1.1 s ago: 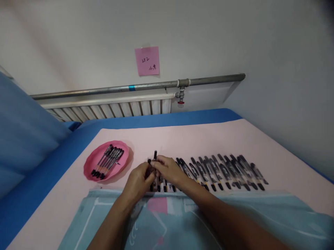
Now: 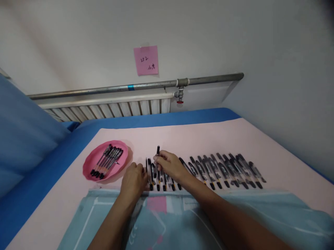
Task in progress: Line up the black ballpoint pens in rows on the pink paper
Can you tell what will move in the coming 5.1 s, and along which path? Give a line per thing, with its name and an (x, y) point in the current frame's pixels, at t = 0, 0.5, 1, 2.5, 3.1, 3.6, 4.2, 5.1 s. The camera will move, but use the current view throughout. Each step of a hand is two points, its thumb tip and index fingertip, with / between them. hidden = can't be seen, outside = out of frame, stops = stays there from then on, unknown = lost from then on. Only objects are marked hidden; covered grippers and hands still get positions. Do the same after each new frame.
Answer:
clear pen barrel with black grip: (158, 158) (157, 159) (157, 159) (145, 173) (143, 175) (143, 174) (143, 174) (145, 172)
thin black ink refill: (147, 170) (142, 168) (142, 167) (123, 153) (125, 152) (125, 151) (125, 151) (126, 154)
left hand: (145, 170)/(143, 172) (144, 170)/(140, 173) (144, 171)/(141, 175) (125, 152)/(121, 157) (128, 153)/(126, 158) (128, 153)/(127, 157) (129, 154)/(127, 152) (130, 153)/(128, 154)
right hand: (155, 157)/(157, 163) (154, 158)/(157, 163) (154, 159)/(156, 164) (145, 177)/(150, 181) (145, 179)/(149, 184) (144, 180)/(147, 183) (145, 179)/(149, 183) (146, 177)/(150, 181)

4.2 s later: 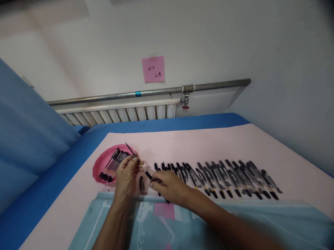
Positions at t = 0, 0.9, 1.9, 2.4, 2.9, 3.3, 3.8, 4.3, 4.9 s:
clear pen barrel with black grip: (151, 178) (153, 177) (153, 177) (153, 178) (154, 176) (154, 175) (155, 174) (156, 174) (156, 169)
thin black ink refill: (134, 155) (135, 158) (135, 158) (135, 157) (141, 152) (139, 152) (139, 152) (142, 153) (146, 146)
left hand: (138, 158)/(136, 156) (139, 158)/(136, 158) (139, 158)/(137, 159) (138, 158)/(137, 159) (147, 161)/(146, 162) (148, 161)/(147, 161) (148, 161)/(148, 162) (150, 162)/(151, 163) (153, 166)/(154, 163)
right hand: (153, 184)/(156, 188) (154, 182)/(158, 187) (155, 182)/(158, 186) (155, 182)/(157, 186) (156, 180)/(159, 184) (156, 180)/(158, 184) (157, 179)/(157, 182) (157, 178)/(159, 182) (154, 174)/(154, 175)

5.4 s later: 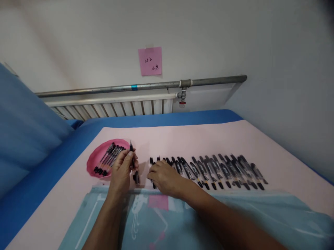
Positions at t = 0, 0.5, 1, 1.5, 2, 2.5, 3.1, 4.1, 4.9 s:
clear pen barrel with black grip: (131, 158) (132, 158) (133, 158) (135, 162) (137, 161) (137, 162) (153, 166) (149, 169) (149, 168)
left hand: (133, 153)/(134, 153) (134, 152)/(135, 154) (134, 153)/(136, 153) (137, 155)/(137, 154) (140, 155)/(140, 157) (140, 155)/(141, 158) (155, 163)/(155, 169) (154, 161)/(152, 168) (152, 159)/(152, 167)
right hand: (152, 179)/(151, 180) (152, 182)/(153, 185) (152, 185)/(151, 186) (148, 185)/(148, 186) (148, 184)/(146, 186) (147, 181)/(144, 180) (160, 149)/(156, 148) (157, 155)/(157, 148) (155, 156)/(151, 155)

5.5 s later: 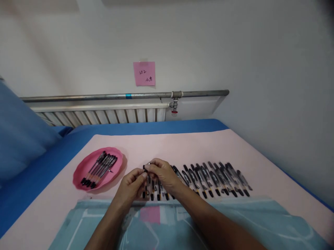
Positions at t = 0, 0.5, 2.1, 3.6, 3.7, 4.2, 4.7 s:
clear pen barrel with black grip: (142, 178) (144, 179) (144, 178) (117, 167) (116, 166) (119, 168) (137, 176)
silver pen tip cone: (148, 165) (147, 164) (145, 166) (121, 157) (121, 156) (125, 158) (145, 165)
pen cap with black clip: (128, 189) (128, 189) (128, 189) (128, 189) (128, 189) (140, 172) (152, 155)
left hand: (149, 173)/(147, 177) (146, 171)/(144, 179) (149, 174)/(146, 177) (124, 162)/(123, 168) (123, 162)/(122, 167) (127, 164)/(126, 169) (143, 173)/(142, 177)
right hand: (146, 165)/(147, 167) (147, 165)/(144, 166) (146, 165)/(145, 167) (139, 178)/(134, 177) (133, 188)/(127, 188) (134, 186)/(133, 187) (153, 155)/(153, 148)

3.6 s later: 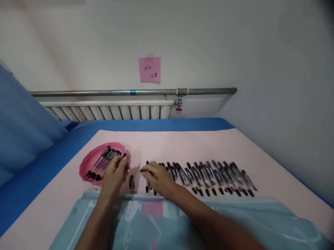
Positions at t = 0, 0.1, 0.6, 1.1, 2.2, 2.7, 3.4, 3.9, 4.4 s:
clear pen barrel with black grip: (122, 161) (121, 161) (124, 163) (142, 170) (116, 156) (119, 158) (113, 165) stops
silver pen tip cone: (126, 151) (126, 151) (130, 153) (149, 161) hidden hidden hidden hidden hidden
pen cap with black clip: (132, 183) (132, 183) (144, 167) (156, 151) (120, 149) (122, 153) (121, 155) stops
clear pen barrel with black grip: hidden hidden hidden hidden (148, 176) (148, 176) (148, 176) (143, 169) hidden
left hand: (129, 157)/(128, 162) (128, 156)/(127, 161) (131, 159)/(131, 164) (148, 168)/(146, 172) (117, 154)/(119, 151) (118, 156)/(118, 156) (146, 176)/(144, 173) (145, 173)/(142, 170) (143, 172)/(141, 171)
right hand: (143, 173)/(138, 172) (137, 183)/(131, 182) (138, 180)/(137, 181) (157, 151)/(158, 144) (152, 162)/(147, 161) (155, 160)/(150, 159) (156, 161)/(151, 160) (154, 164)/(149, 163) (155, 165)/(149, 164)

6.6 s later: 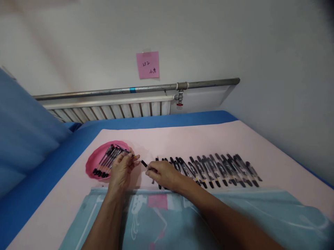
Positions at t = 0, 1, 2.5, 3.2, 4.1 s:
clear pen barrel with black grip: (149, 168) (156, 162) (148, 172) (150, 178) (150, 179)
thin black ink refill: (128, 153) (151, 147) hidden hidden hidden
left hand: (133, 153)/(129, 154) (147, 163)/(146, 167) (137, 155)/(136, 155) (142, 156)/(141, 156) (143, 156)/(143, 159)
right hand: (148, 172)/(149, 175) (152, 161)/(155, 166) (147, 174)/(150, 178) (145, 174)/(148, 178) (145, 174)/(147, 179)

